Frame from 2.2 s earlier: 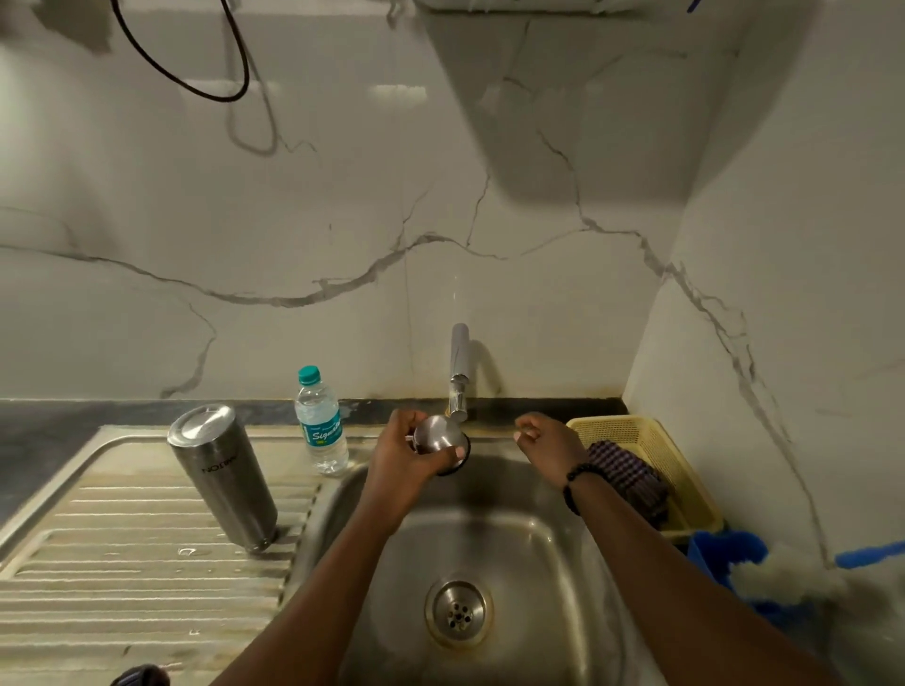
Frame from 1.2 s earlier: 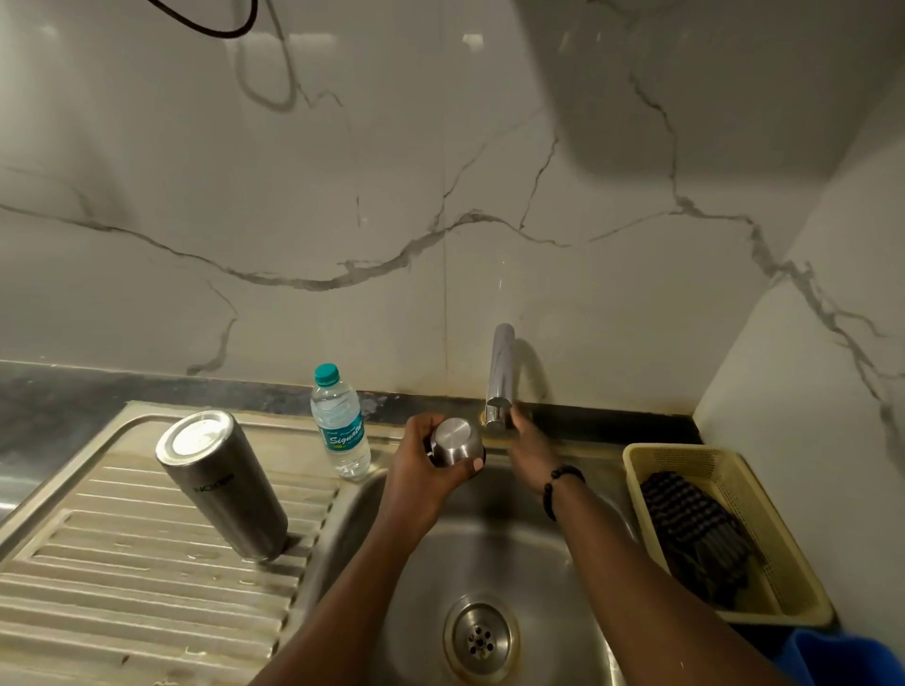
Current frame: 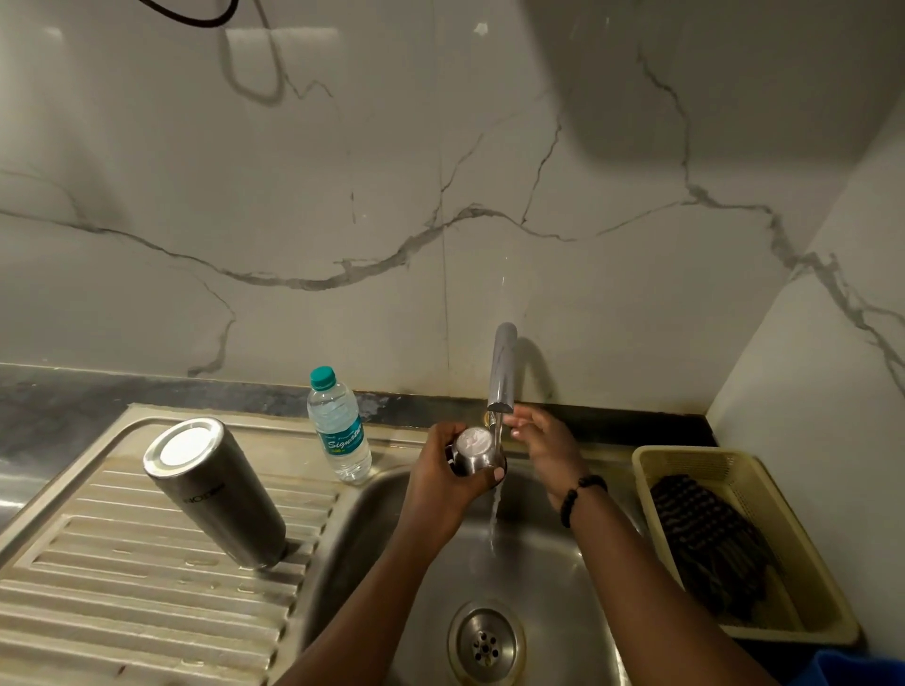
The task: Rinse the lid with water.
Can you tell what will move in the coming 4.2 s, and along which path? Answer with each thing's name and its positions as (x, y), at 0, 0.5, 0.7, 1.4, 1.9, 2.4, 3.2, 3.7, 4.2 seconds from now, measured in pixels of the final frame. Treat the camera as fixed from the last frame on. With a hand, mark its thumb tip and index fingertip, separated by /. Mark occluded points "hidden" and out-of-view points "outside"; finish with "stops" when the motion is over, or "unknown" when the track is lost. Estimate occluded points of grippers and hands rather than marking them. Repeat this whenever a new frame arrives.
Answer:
steel flask lid: (477, 451) (523, 480) (512, 472) (499, 451) (491, 454) (483, 453) (495, 457) (511, 484) (515, 458)
left hand: (501, 476)/(474, 433) (515, 430)/(523, 428) (501, 419)/(521, 433) (515, 480)/(507, 434) (503, 478)/(500, 421) (504, 483)/(483, 435) (503, 499)/(486, 442) (513, 445)/(518, 431) (503, 473)/(509, 447)
right hand: (516, 419)/(506, 406) (517, 437)/(492, 440) (519, 439)/(496, 436) (481, 456)/(495, 421) (487, 441)/(473, 443) (484, 463)/(495, 415) (475, 457)/(494, 427) (505, 442)/(480, 443) (491, 475)/(521, 424)

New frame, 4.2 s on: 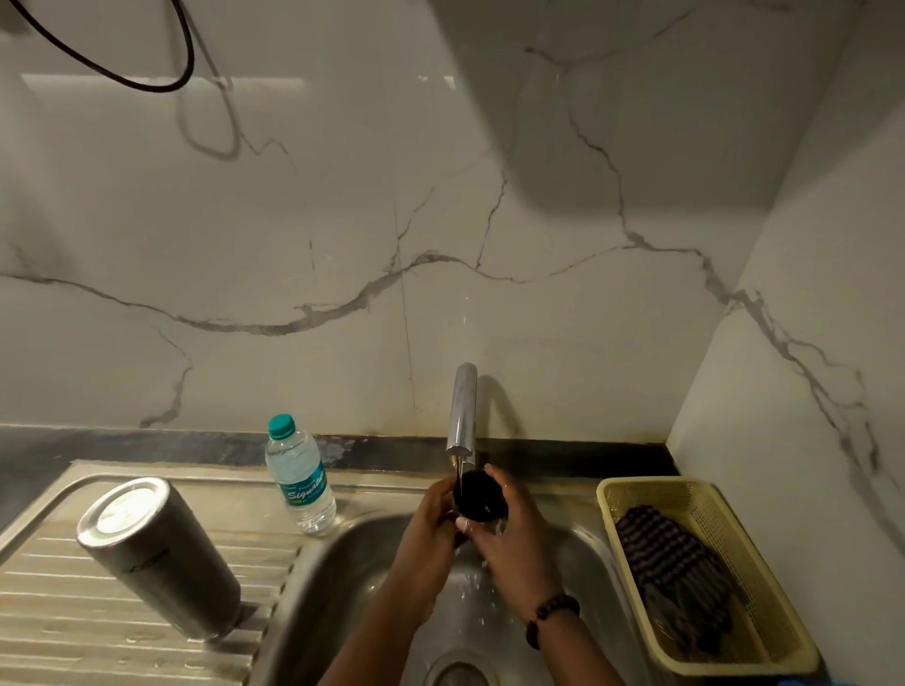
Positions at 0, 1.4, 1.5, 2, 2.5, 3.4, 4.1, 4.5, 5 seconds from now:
steel flask lid: (479, 499) (453, 524) (461, 517) (450, 514) (446, 505) (427, 505) (427, 660) outside outside
left hand: (468, 515)/(473, 488) (441, 562)/(433, 503) (448, 572)/(443, 515) (475, 547)/(451, 493) (478, 535)/(453, 484) (457, 535)/(427, 479) (430, 615)/(382, 528) outside outside
right hand: (456, 519)/(485, 464) (452, 532)/(463, 476) (442, 530)/(462, 480) (471, 492)/(434, 524) (495, 479)/(490, 479) (465, 450)/(469, 447) (434, 625)/(432, 591) outside/(294, 637) outside

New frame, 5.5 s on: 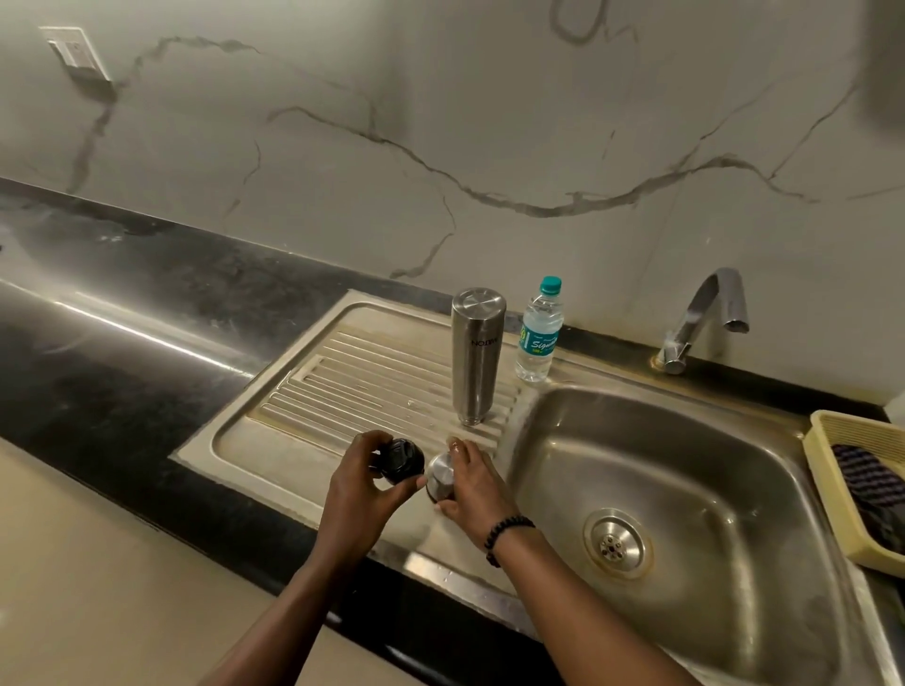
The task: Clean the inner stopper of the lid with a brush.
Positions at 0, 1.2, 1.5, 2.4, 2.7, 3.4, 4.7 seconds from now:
steel flask lid: (441, 477) (460, 473) stops
black inner stopper: (399, 461) (772, 411) (787, 405) (835, 429) (859, 445) (863, 449) (699, 354)
left hand: (427, 478)/(397, 442) (769, 441)/(745, 385) (774, 408)/(760, 373) (834, 457)/(822, 413) (864, 481)/(850, 430) (866, 475)/(838, 436) (677, 342)/(686, 344)
right hand: (435, 500)/(447, 433) (819, 383)/(719, 384) (814, 377)/(744, 373) (889, 423)/(811, 435) outside outside (782, 386)/(814, 351)

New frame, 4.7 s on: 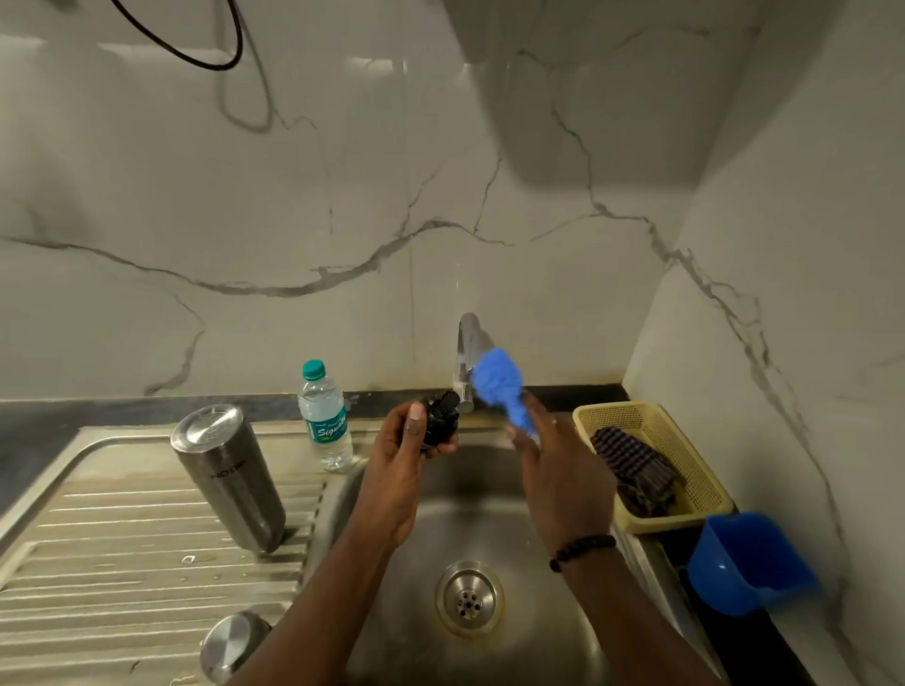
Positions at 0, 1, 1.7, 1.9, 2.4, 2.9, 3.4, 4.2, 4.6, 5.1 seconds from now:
black inner stopper: (438, 419) (439, 426) (431, 434) (424, 429) (431, 438) (427, 394) (461, 438) (494, 424) (445, 410) (441, 419)
blue bottle brush: (537, 446) (522, 427) (494, 449) (484, 433) (504, 425) (489, 447) (515, 418) (554, 391) (520, 431) (517, 432)
left hand: (420, 411)/(436, 404) (415, 404)/(459, 408) (410, 393)/(453, 405) (398, 405)/(436, 423) (404, 407)/(434, 425) (412, 389)/(455, 391) (423, 401)/(447, 417) (492, 435)/(490, 406) (453, 411)/(454, 395) (453, 423)/(449, 396)
right hand: (512, 426)/(528, 384) (509, 432)/(518, 397) (482, 456)/(493, 413) (476, 454)/(487, 400) (481, 411)/(468, 414) (471, 460)/(470, 434) (495, 423)/(498, 414) (514, 402)/(534, 375) (492, 452)/(506, 414) (487, 445)/(502, 403)

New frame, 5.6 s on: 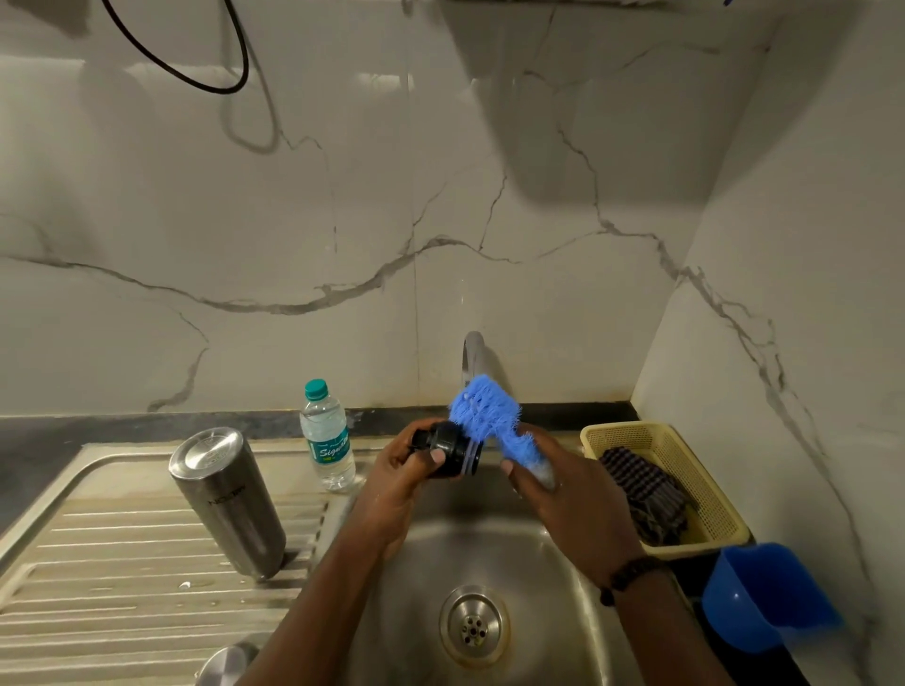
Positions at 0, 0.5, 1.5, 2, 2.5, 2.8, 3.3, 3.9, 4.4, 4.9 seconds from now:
black inner stopper: (448, 448) (441, 403) (448, 391) (452, 393) (466, 397) (464, 402) (464, 388) (452, 429) (450, 414) (445, 395)
blue bottle brush: (534, 465) (533, 481) (539, 478) (537, 471) (540, 447) (535, 460) (536, 444) (538, 460) (537, 449) (532, 467)
left hand: (445, 454)/(453, 424) (445, 423)/(438, 393) (459, 414)/(444, 376) (477, 424)/(461, 376) (477, 426)/(462, 384) (472, 421)/(460, 384) (435, 373)/(470, 368) (447, 412)/(474, 434) (435, 377)/(481, 422) (407, 368)/(440, 369)
right hand: (505, 465)/(511, 426) (500, 476)/(516, 441) (509, 466)/(532, 425) (514, 454)/(527, 417) (512, 433)/(523, 392) (508, 448)/(523, 409) (508, 432)/(526, 393) (507, 454)/(508, 417) (510, 443)/(505, 416) (500, 458)/(510, 429)

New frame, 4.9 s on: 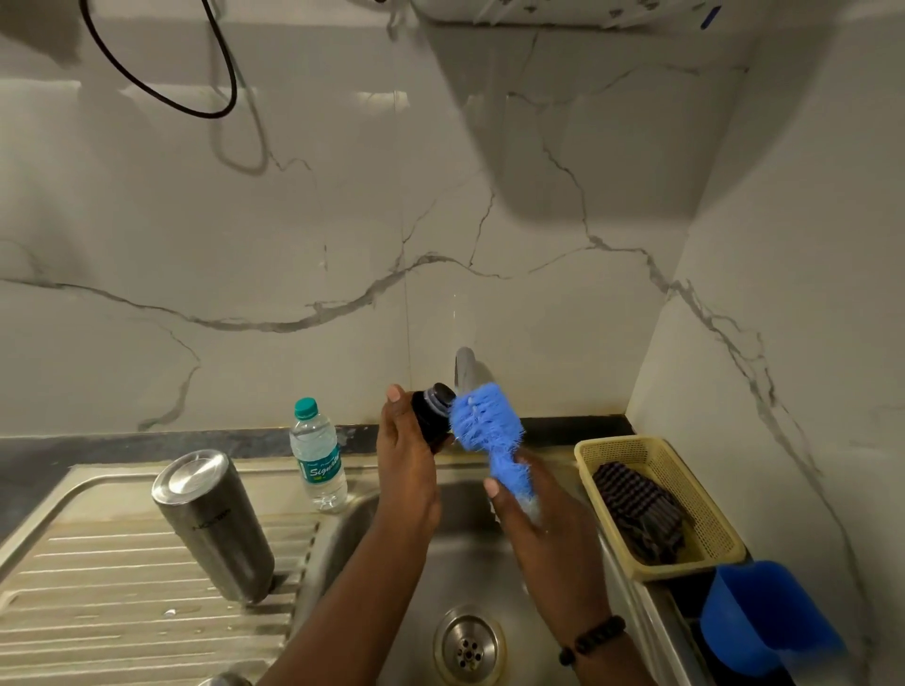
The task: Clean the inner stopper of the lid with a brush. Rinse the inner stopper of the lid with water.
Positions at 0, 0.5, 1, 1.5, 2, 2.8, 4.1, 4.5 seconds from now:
black inner stopper: (433, 414) (424, 440) (428, 411) (423, 435) (437, 453) (550, 549) (525, 540) (501, 521)
blue bottle brush: (519, 488) (513, 472) (496, 482) (515, 452) (519, 474) (820, 518) (790, 496) (791, 496)
left hand: (393, 388)/(428, 388) (396, 393)/(433, 415) (402, 402)/(442, 403) (388, 409)/(429, 424) (404, 419)/(445, 435) (555, 520)/(549, 531) (509, 510)/(529, 531) (489, 498)/(499, 511)
right hand: (487, 480)/(497, 449) (482, 446)/(484, 455) (475, 475)/(476, 443) (483, 445)/(494, 427) (494, 468)/(512, 439) (728, 526)/(719, 499) (733, 554)/(709, 507) (663, 496)/(659, 480)

